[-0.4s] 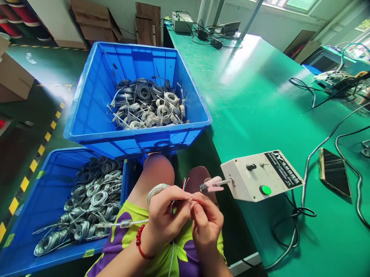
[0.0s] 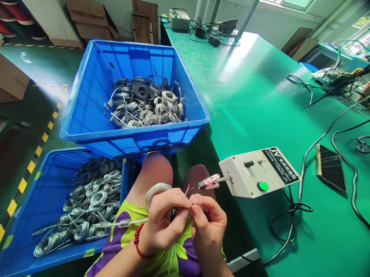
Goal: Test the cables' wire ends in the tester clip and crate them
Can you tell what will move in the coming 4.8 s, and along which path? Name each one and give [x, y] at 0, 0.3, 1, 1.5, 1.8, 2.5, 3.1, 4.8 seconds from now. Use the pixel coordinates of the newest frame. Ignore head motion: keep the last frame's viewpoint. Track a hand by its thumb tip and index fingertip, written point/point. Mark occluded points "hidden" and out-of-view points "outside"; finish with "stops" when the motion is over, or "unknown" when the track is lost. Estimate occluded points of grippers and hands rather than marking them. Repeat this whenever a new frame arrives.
coiled silver cable: [158, 194] [159, 194] [155, 190] [159, 185] [162, 184] [164, 187] [155, 191] [174, 210]
left hand: [186, 210]/[193, 211] [192, 216]/[198, 222] [188, 192]/[190, 195] [189, 188]/[192, 188] [191, 188]/[194, 186] [191, 188]/[195, 187] [182, 192]/[184, 189] [187, 215]/[174, 181]
right hand: [189, 204]/[188, 204] [193, 200]/[191, 200] [212, 186]/[198, 195] [226, 182]/[210, 171] [223, 182]/[207, 176] [208, 180]/[196, 175] [186, 179]/[180, 178] [165, 214]/[168, 208]

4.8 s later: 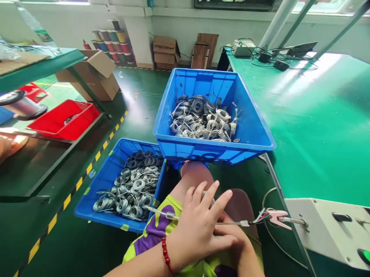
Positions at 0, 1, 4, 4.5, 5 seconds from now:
coiled silver cable: hidden hidden [183, 226] [208, 246] [261, 254]
left hand: [238, 238]/[233, 196] [138, 184]/[133, 180] [187, 232]/[180, 248] [202, 229]/[211, 216] [306, 263]/[292, 260]
right hand: [208, 224]/[209, 220] [206, 205]/[205, 219] [223, 209]/[202, 234] [250, 222]/[215, 197] [300, 251]/[277, 214]

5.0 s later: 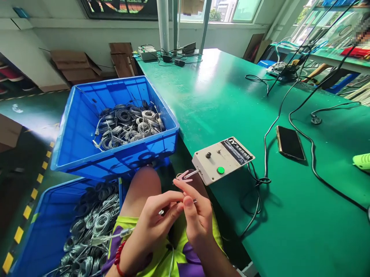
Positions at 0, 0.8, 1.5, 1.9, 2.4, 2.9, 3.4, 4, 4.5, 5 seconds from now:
coiled silver cable: [162, 219] [161, 210] [154, 197] [157, 196] [155, 195] [152, 201] [155, 210] [152, 200] [155, 194] [155, 195]
left hand: [186, 203]/[190, 206] [178, 197]/[181, 197] [165, 186]/[166, 191] [167, 185]/[170, 185] [167, 185]/[169, 187] [162, 188]/[163, 193] [168, 202]/[169, 205] [165, 191]/[166, 195] [168, 185]/[169, 185] [168, 186]/[170, 183]
right hand: [184, 197]/[174, 181] [183, 196]/[175, 187] [193, 177]/[181, 173] [192, 173]/[188, 178] [191, 183]/[183, 183] [173, 197]/[169, 200] [173, 202]/[172, 202] [196, 179]/[182, 178] [191, 175]/[185, 174] [195, 179]/[183, 175]

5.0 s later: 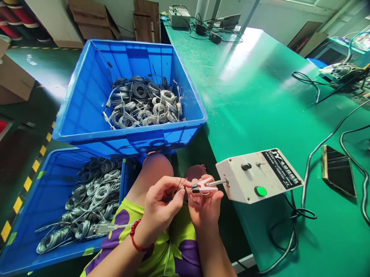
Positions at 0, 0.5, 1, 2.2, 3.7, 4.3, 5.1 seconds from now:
coiled silver cable: [168, 197] [162, 199] [165, 206] [169, 199] [169, 218] [168, 214] [168, 207]
left hand: [185, 189]/[188, 187] [178, 190]/[177, 194] [182, 199]/[181, 203] [186, 191]/[185, 189] [186, 215]/[184, 215] [186, 210]/[187, 210] [184, 202]/[184, 204]
right hand: [222, 191]/[201, 178] [189, 195]/[184, 190] [185, 201]/[184, 199] [217, 187]/[205, 177] [187, 209]/[186, 208] [189, 208]/[188, 202] [192, 202]/[190, 197]

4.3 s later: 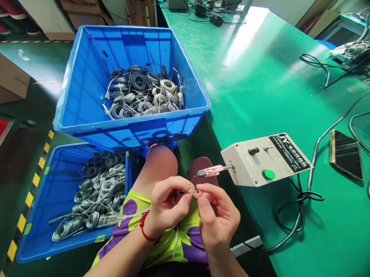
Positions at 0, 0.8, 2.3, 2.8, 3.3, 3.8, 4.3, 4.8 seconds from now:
coiled silver cable: [175, 199] [174, 193] [173, 184] [176, 181] [177, 181] [177, 184] [177, 186] [169, 186]
left hand: [192, 195]/[193, 194] [190, 187]/[190, 190] [189, 177]/[186, 180] [191, 175]/[190, 178] [192, 174]/[192, 178] [194, 177]/[194, 179] [192, 180]/[193, 182] [184, 178]/[183, 183]
right hand: [195, 193]/[194, 188] [198, 188]/[195, 183] [223, 170]/[207, 184] [225, 168]/[215, 176] [225, 168]/[214, 173] [200, 180]/[197, 174] [195, 181]/[192, 176] [192, 186]/[186, 186]

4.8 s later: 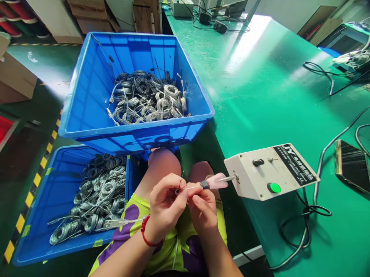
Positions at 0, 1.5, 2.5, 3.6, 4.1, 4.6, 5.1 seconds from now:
coiled silver cable: [172, 196] [179, 192] [178, 196] [168, 212] [175, 218] [172, 212] [172, 207]
left hand: [187, 187]/[185, 193] [195, 187]/[192, 190] [193, 190]/[193, 194] [186, 207]/[182, 214] [192, 221]/[195, 226] [192, 212]/[190, 213] [190, 206]/[190, 205]
right hand: [195, 195]/[188, 195] [229, 181]/[216, 178] [217, 180]/[205, 176] [188, 207]/[187, 207] [192, 199]/[188, 200] [185, 212]/[185, 206] [189, 205]/[186, 199]

